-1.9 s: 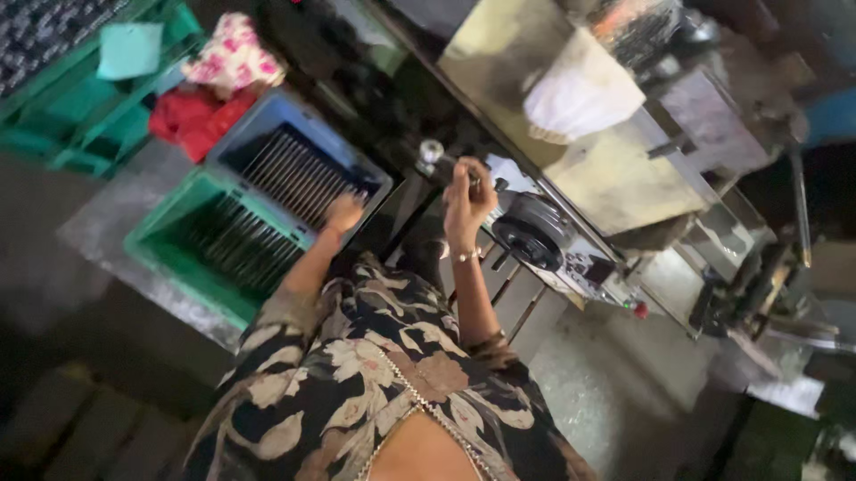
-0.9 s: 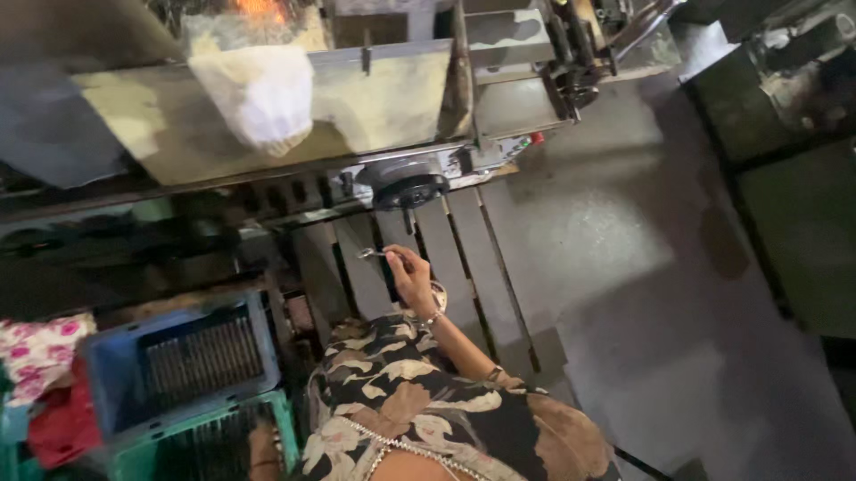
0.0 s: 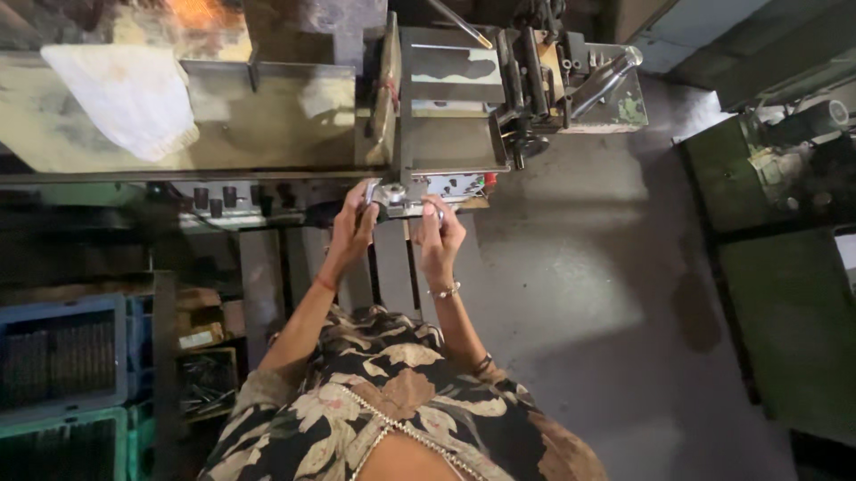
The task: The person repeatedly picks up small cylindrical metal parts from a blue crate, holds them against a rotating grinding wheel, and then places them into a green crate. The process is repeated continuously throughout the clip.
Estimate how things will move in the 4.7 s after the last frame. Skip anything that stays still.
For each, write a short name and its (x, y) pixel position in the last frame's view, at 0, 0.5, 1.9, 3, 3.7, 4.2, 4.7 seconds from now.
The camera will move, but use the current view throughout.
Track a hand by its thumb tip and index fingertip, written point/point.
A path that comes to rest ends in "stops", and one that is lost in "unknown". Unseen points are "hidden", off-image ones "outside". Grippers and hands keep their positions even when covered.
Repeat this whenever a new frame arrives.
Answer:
ring-shaped metal clamp with screw handle: (397, 196) (400, 203) (290, 214) (85, 246) (53, 258) (126, 153) outside
slim steel rod: (368, 200) (384, 213) (288, 265) (114, 300) (89, 304) (147, 170) outside
long metal tailstock lever: (457, 21) (457, 21) (457, 21) (457, 21) (457, 21) (457, 21) outside
left hand: (372, 206)/(370, 186) (409, 212)/(398, 189) (305, 210)/(298, 212) (110, 241)/(111, 246) (84, 251)/(79, 258) (154, 153)/(154, 155) outside
right hand: (426, 209)/(421, 201) (430, 208)/(429, 200) (329, 213)/(338, 223) (121, 264)/(133, 248) (89, 299)/(130, 301) (155, 199)/(174, 204) outside

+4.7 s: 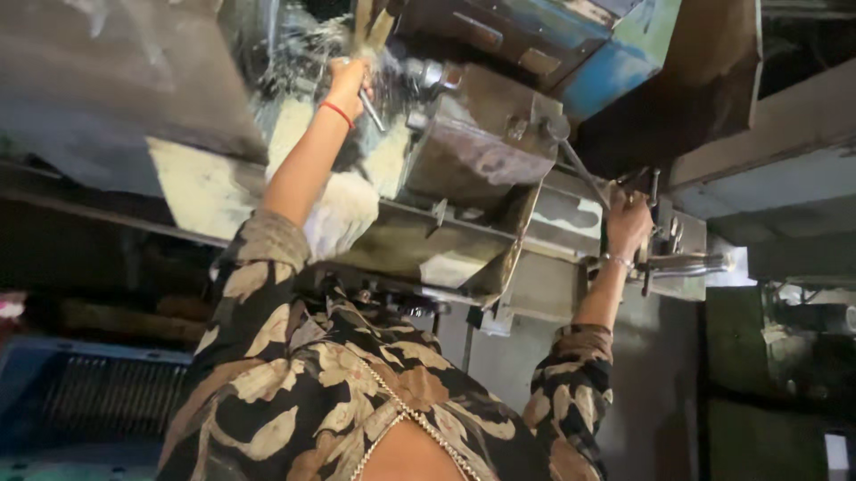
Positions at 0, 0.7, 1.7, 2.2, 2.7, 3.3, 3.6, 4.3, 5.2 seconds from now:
ring-shaped metal clamp with screw handle: (342, 61) (345, 49) (324, 42) (333, 34) (334, 31) hidden hidden hidden hidden
ring-shaped metal clamp with screw handle: hidden (331, 31) (336, 34) (318, 51) (322, 47) (332, 8) (306, 147) (94, 371) (67, 423)
slim steel rod: (368, 106) (368, 78) (361, 62) (365, 51) (368, 46) (370, 48) (370, 48) (370, 48) hidden
slim steel rod: hidden (366, 50) (368, 54) (356, 62) (357, 59) (370, 46) (303, 164) (98, 382) (80, 418)
long metal tailstock lever: (583, 174) (580, 183) (587, 177) (585, 177) (583, 180) (590, 190) stops
left hand: (377, 47)/(363, 48) (360, 31)/(352, 25) (356, 26)/(341, 27) (345, 21)/(331, 23) (341, 15)/(331, 18) (365, 0)/(358, 13) (335, 156)/(326, 169) (118, 343)/(118, 373) (80, 378)/(93, 407)
right hand: (621, 184)/(630, 189) (623, 212)/(615, 233) (634, 202)/(625, 216) (627, 207)/(621, 223) (622, 216)/(618, 226) (518, 318)/(502, 329) (478, 350)/(466, 360) (184, 348)/(183, 362) (95, 400)/(96, 391)

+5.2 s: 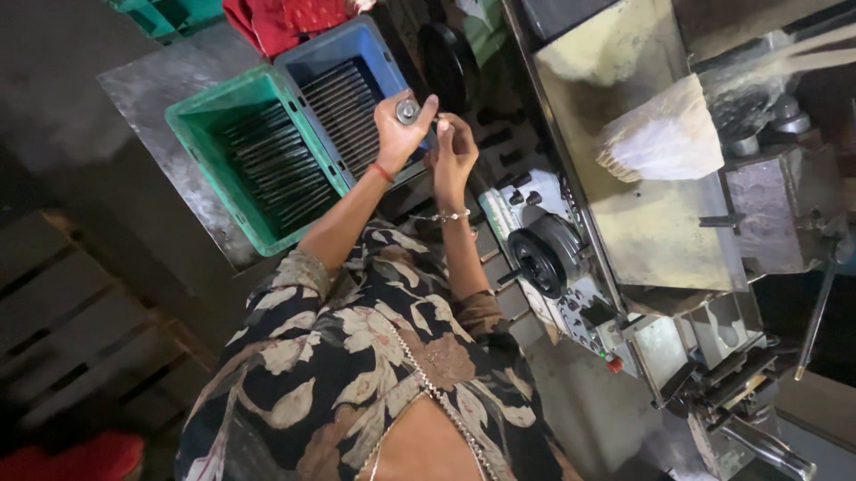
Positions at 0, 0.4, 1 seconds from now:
ring-shaped metal clamp with screw handle: (409, 112) (495, 97) (566, 201)
slim steel rod: (405, 118) (408, 139) hidden
left hand: (435, 93)/(415, 119) (412, 143)/(407, 131) (318, 128)/(315, 134)
right hand: (444, 116)/(441, 111) (513, 113)/(509, 114) (575, 226)/(573, 222)

